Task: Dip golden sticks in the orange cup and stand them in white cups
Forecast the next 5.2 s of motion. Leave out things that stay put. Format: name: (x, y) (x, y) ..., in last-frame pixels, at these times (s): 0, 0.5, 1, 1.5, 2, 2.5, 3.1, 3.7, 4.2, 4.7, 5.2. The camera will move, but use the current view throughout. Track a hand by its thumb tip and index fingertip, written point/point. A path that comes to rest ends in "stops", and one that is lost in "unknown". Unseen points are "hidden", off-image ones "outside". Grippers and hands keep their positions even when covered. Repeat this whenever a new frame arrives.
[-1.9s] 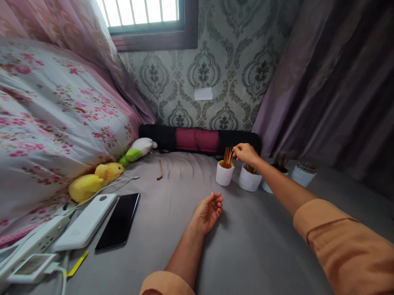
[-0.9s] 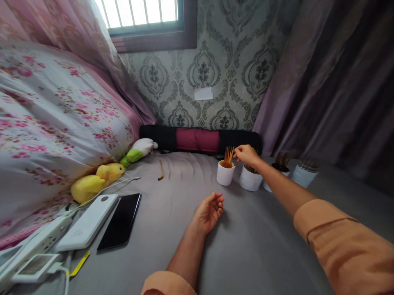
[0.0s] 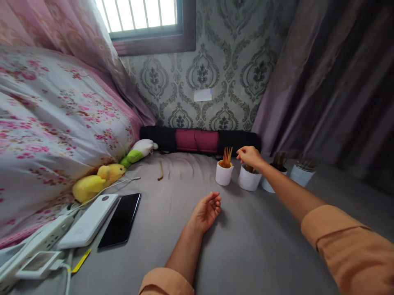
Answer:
left hand: (214, 192)/(218, 194) (215, 193)/(217, 194) (213, 193)/(215, 193) (210, 193)/(213, 192) (208, 192)/(210, 191) (208, 193)/(210, 191) (209, 191)/(209, 189) (198, 183)/(196, 183) (176, 178)/(175, 178) (165, 178)/(164, 179) (159, 179)/(160, 179)
right hand: (239, 152)/(236, 154) (242, 151)/(239, 155) (241, 157)/(239, 164) (231, 171)/(230, 179) (221, 181)/(218, 188) (222, 184)/(218, 191) stops

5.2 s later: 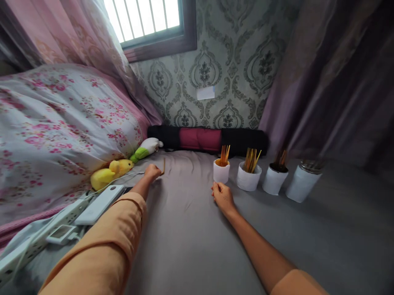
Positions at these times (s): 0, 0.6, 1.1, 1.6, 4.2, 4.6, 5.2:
flat golden stick: (164, 167) (164, 167) (164, 167) (164, 167) hidden hidden (175, 169)

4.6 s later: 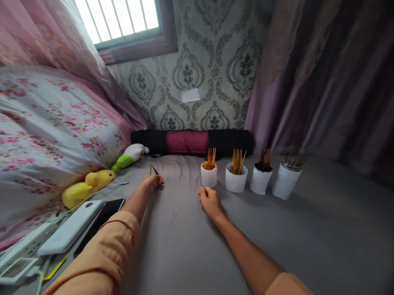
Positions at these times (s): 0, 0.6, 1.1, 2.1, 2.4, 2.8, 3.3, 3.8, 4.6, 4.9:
flat golden stick: hidden (161, 175) (169, 182) (182, 186) (184, 182) (188, 179) (194, 181) (200, 185) stops
right hand: (201, 188)/(199, 195) (202, 188)/(199, 196) (201, 188)/(199, 196) (200, 187)/(199, 195) (201, 187)/(199, 194) (199, 187)/(198, 192) (199, 185)/(197, 188) stops

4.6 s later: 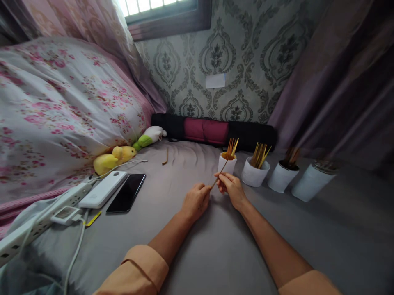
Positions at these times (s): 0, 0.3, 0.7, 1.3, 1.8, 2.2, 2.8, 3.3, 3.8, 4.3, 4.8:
flat golden stick: (220, 173) (220, 173) (221, 173) (221, 174) (221, 175) (222, 176) (225, 172) (225, 173) (226, 171) (227, 174) (229, 176)
right hand: (220, 176)/(215, 176) (219, 176)/(216, 176) (218, 177)/(216, 176) (220, 177)/(217, 177) (221, 177)/(218, 176) (222, 176)/(219, 176) (223, 177)/(220, 177) (223, 176)/(220, 176) (230, 167)/(226, 169) (240, 159)/(235, 162) (248, 155)/(245, 159)

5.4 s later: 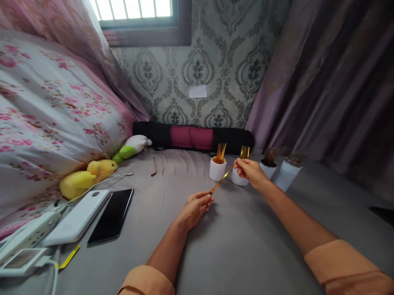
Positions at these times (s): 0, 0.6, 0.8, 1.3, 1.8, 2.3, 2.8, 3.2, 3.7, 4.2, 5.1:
flat golden stick: (222, 179) (231, 164) (237, 156) (237, 144) (231, 147) (226, 152) stops
left hand: (212, 196)/(212, 193) (204, 191)/(206, 189) stops
right hand: (236, 159)/(236, 163) (247, 145)/(246, 150) (253, 136)/(251, 140) (255, 125)/(252, 129) (239, 130)/(237, 134) (232, 138)/(230, 141) (228, 144)/(227, 147) (228, 144)/(227, 147) (227, 144)/(225, 147) (227, 146)/(226, 148) (228, 151)/(226, 152)

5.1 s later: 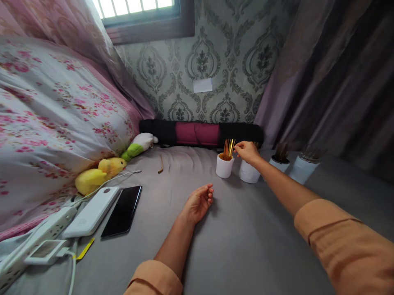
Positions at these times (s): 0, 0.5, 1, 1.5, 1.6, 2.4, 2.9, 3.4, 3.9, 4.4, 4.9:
left hand: (209, 187)/(212, 185) (209, 188)/(211, 185) (209, 187)/(211, 185) (209, 187)/(211, 185) (209, 187)/(211, 185) (208, 186)/(209, 184) (196, 176)/(195, 175) (188, 172)/(186, 173) (165, 170)/(165, 170) (163, 170)/(161, 171) (165, 171)/(162, 172)
right hand: (235, 147)/(234, 148) (238, 147)/(237, 148) (242, 146)/(240, 149) (240, 152)/(238, 157) (239, 155)/(236, 160) (226, 176)/(222, 183) stops

